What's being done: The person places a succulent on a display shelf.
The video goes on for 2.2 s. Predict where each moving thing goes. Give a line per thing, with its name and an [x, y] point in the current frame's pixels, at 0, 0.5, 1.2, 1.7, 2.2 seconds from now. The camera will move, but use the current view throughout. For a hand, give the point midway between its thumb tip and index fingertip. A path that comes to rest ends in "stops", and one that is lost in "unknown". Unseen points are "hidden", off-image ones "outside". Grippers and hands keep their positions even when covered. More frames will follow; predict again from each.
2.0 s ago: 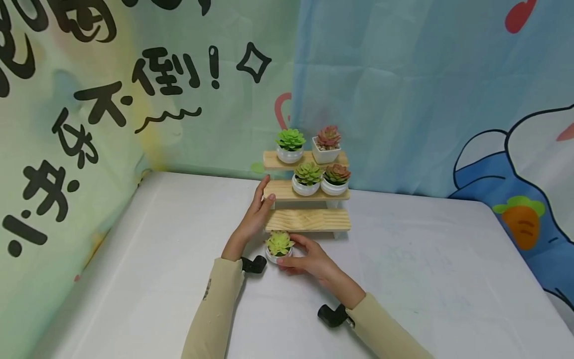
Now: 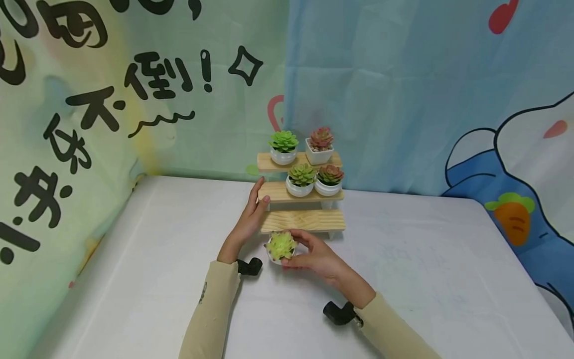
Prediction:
light green succulent in round white pot: [281, 247] [295, 233] [309, 216] stops
right hand: [303, 242] [316, 229] [327, 213] stops

